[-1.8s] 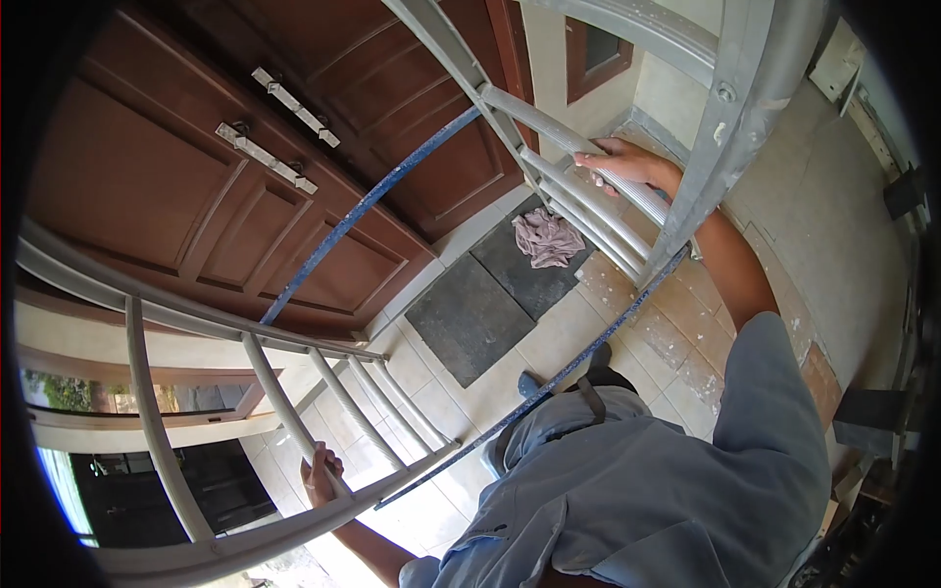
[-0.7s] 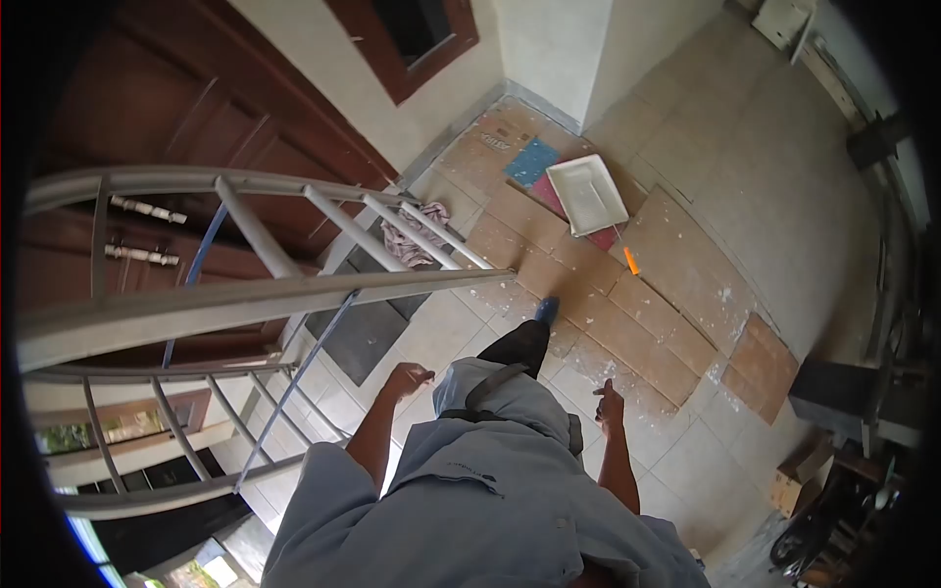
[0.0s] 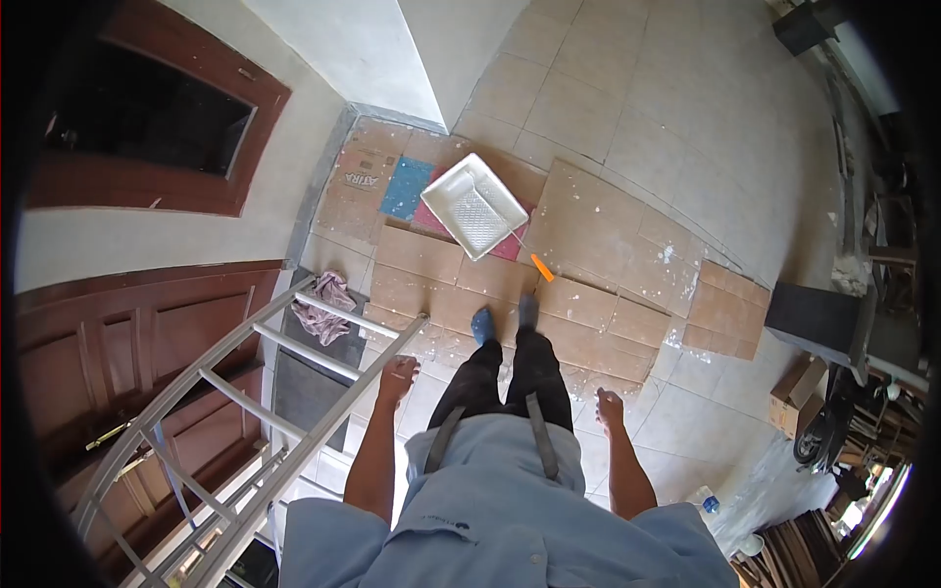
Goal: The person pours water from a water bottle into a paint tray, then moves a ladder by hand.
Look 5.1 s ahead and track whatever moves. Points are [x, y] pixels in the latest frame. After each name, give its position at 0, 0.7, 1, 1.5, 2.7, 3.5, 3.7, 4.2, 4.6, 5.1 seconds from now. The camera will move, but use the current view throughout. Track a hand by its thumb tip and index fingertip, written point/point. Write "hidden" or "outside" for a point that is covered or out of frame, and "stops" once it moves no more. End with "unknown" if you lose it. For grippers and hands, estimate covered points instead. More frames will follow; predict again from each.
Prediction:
white plastic paint tray: [473, 206] [473, 206] [475, 214] [444, 213] [198, 266] [142, 355] [133, 358] [131, 347] [128, 353] [115, 371]
paint roller with orange handle: [513, 235] [513, 235] [508, 229] [480, 219] [266, 214] [172, 278] [156, 284] [152, 276] [148, 288] [136, 309]
left hand: [414, 360]/[415, 361] [464, 243]/[461, 252] [456, 218]/[460, 229] [427, 236]/[428, 249] [189, 320]/[222, 314] [133, 541]/[127, 555] [155, 562]/[155, 575] [156, 550]/[163, 565] [159, 551]/[169, 570] [191, 530]/[200, 547]
right hand: [596, 387]/[594, 396] [545, 272]/[556, 262] [537, 274]/[542, 270] [537, 285]/[543, 272] [198, 179]/[222, 157] [100, 295]/[119, 289] [83, 310]/[101, 300] [80, 302]/[97, 291] [77, 302]/[95, 294] [66, 317]/[86, 308]

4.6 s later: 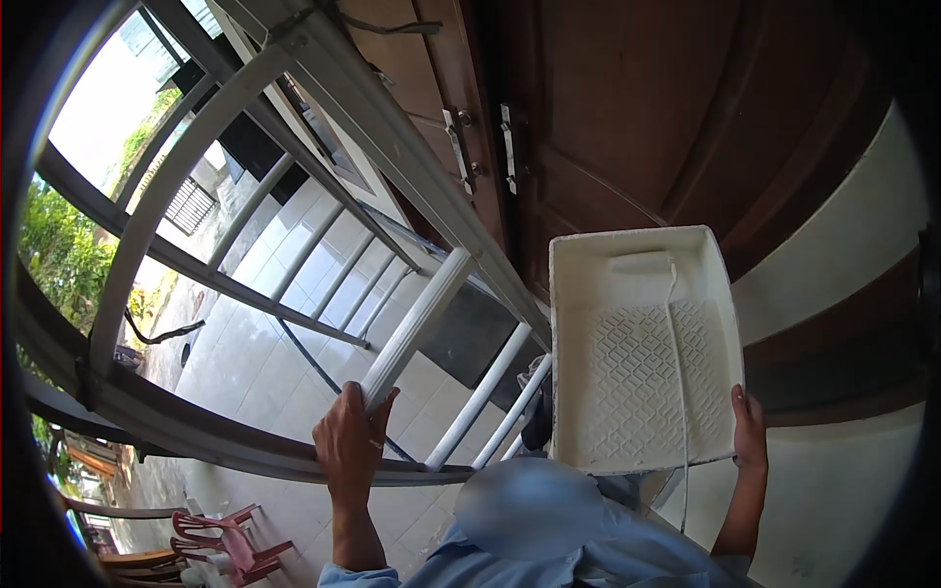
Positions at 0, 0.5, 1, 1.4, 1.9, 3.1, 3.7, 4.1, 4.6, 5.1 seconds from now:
paint roller with orange handle: [682, 390] [675, 393] [676, 390] [677, 391] [682, 391] [674, 414] [677, 402] [680, 403] [693, 396] [686, 393]
left hand: [394, 394]/[363, 409] [433, 429]/[408, 436] [450, 434]/[433, 435] [449, 442]/[438, 442] [461, 508]/[456, 477] unknown
right hand: [738, 388]/[724, 394] [744, 387]/[725, 396] [753, 395]/[732, 404] [753, 404]/[732, 412] [748, 404]/[729, 403] [744, 401]/[727, 405] [746, 395]/[728, 399] [747, 403]/[731, 407] [744, 408]/[727, 413] [744, 406]/[729, 405]

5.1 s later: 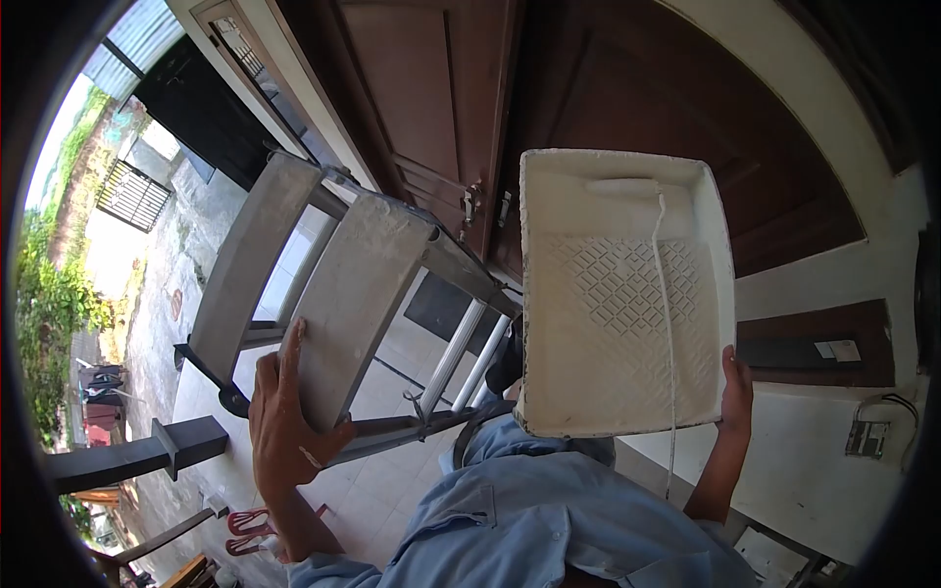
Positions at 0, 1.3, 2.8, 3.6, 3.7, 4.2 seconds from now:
white plastic paint tray: [625, 291] [601, 237] [277, 246] [243, 243] [235, 239] [222, 225]
paint roller with orange handle: [670, 335] [690, 305] [366, 252] [348, 237] [361, 240] [306, 160]
left hand: [337, 431]/[293, 324] [372, 423]/[320, 330] [217, 320]/[246, 322] [192, 320]/[224, 327] [186, 315]/[217, 324] [166, 292]/[198, 299]
right hand: [729, 348]/[715, 346] [776, 265]/[741, 286] [417, 151]/[426, 183] [626, 358]/[616, 329] [645, 356]/[632, 344] [644, 209]/[601, 168]

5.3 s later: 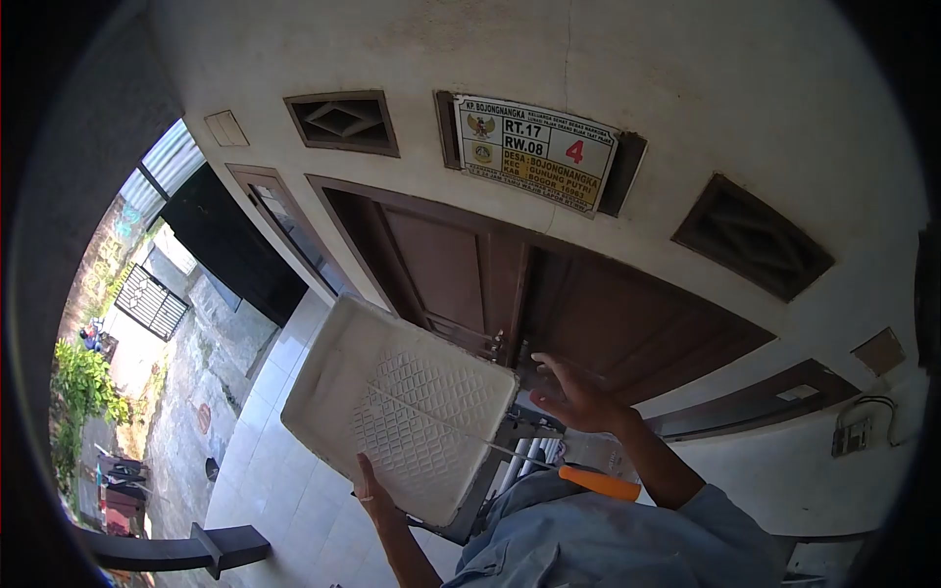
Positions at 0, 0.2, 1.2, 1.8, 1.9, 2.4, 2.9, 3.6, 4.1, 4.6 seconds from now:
white plastic paint tray: [400, 412] [405, 412] [408, 442] [411, 443] [410, 443] [411, 441] hidden hidden [409, 441] [411, 443]
paint roller with orange handle: [463, 434] [471, 435] [476, 431] [478, 425] [466, 429] [477, 427] [481, 422] [479, 425] stops
left hand: [357, 455]/[371, 450] [364, 457]/[374, 451] [384, 485]/[387, 482] stops
right hand: [534, 404]/[542, 355] [552, 466]/[558, 431] [616, 442]/[612, 418] [615, 438]/[609, 416] [603, 445]/[597, 422] [616, 435]/[610, 413] [623, 429]/[616, 406] [619, 437]/[614, 418] [602, 455]/[596, 427] [589, 463]/[582, 432]

